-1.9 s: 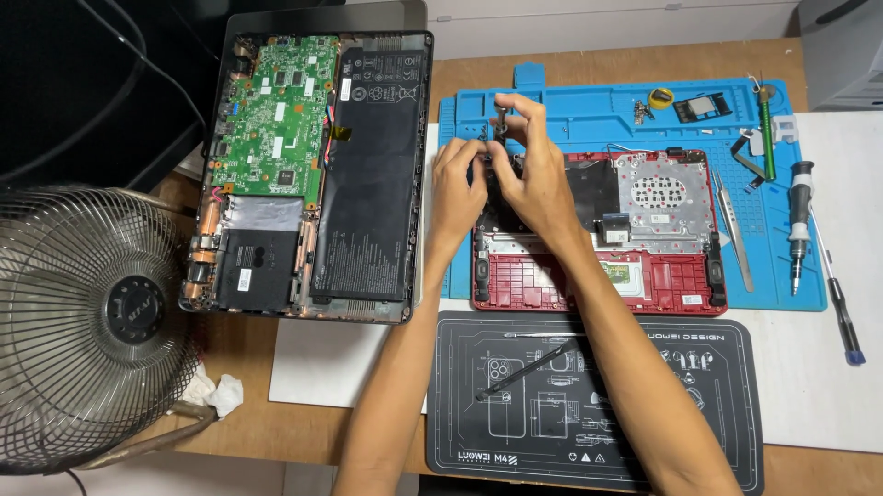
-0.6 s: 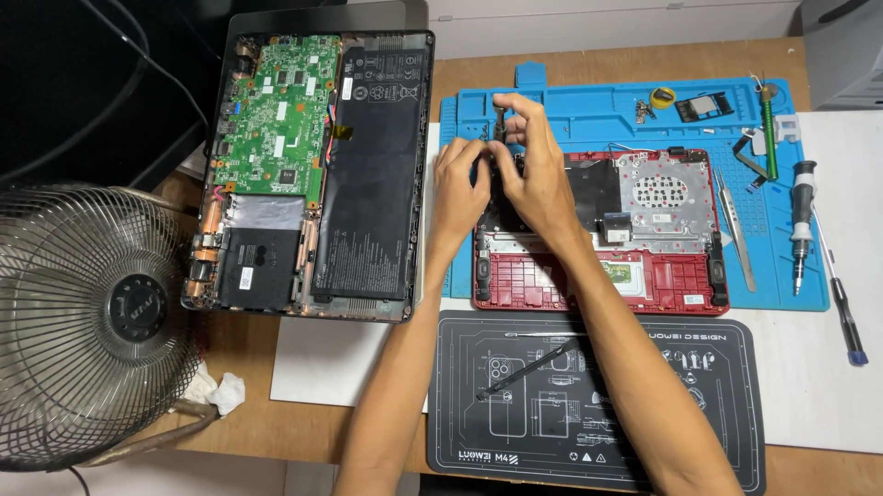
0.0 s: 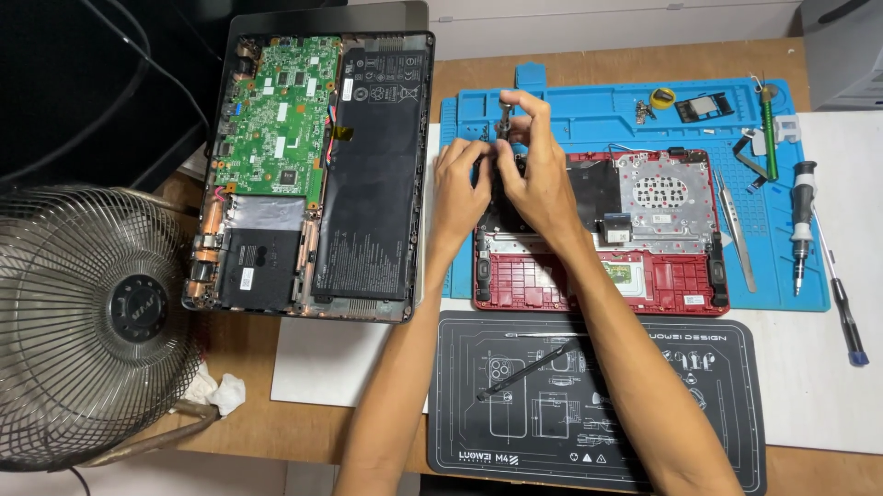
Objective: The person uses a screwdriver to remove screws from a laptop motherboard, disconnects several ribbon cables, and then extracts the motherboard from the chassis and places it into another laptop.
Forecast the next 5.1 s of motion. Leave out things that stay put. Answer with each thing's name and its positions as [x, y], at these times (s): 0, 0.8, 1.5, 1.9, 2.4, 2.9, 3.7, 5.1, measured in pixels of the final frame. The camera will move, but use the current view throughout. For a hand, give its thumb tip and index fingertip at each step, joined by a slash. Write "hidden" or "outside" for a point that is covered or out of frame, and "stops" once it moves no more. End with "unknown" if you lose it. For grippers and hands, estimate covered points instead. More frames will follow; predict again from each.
black and silver precision screwdriver: [504, 125] [504, 126] [507, 123] [510, 119] [520, 113] [533, 108] [561, 97] [488, 139]
left hand: [487, 160]/[493, 156] [489, 159]/[494, 157] [495, 162]/[496, 158] [494, 159]/[495, 159] [495, 157]/[491, 163] [494, 156]/[494, 160] [465, 137]/[470, 114] [470, 147]/[490, 133]
right hand: [503, 142]/[506, 94] [504, 138]/[504, 95] [506, 135]/[513, 90] [507, 132]/[524, 89] [514, 127]/[537, 82] [526, 122]/[551, 77] [554, 110]/[591, 63] [481, 151]/[494, 115]

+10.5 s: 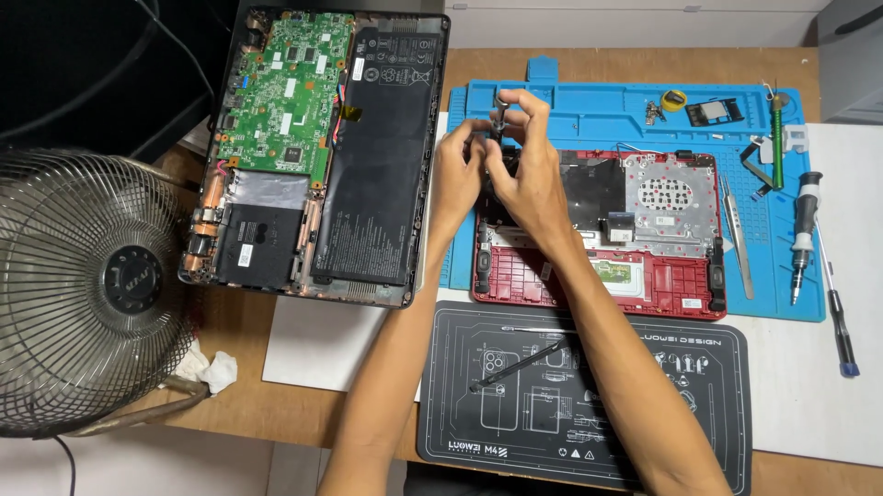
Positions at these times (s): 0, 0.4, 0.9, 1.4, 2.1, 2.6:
black and silver precision screwdriver: [497, 127] [493, 127] [496, 126] [520, 110] [549, 102] [548, 103]
right hand: [489, 141]/[504, 97] [490, 139]/[498, 97] [492, 139]/[502, 99] [512, 123]/[537, 81] [542, 112]/[575, 71] [541, 114]/[575, 75]

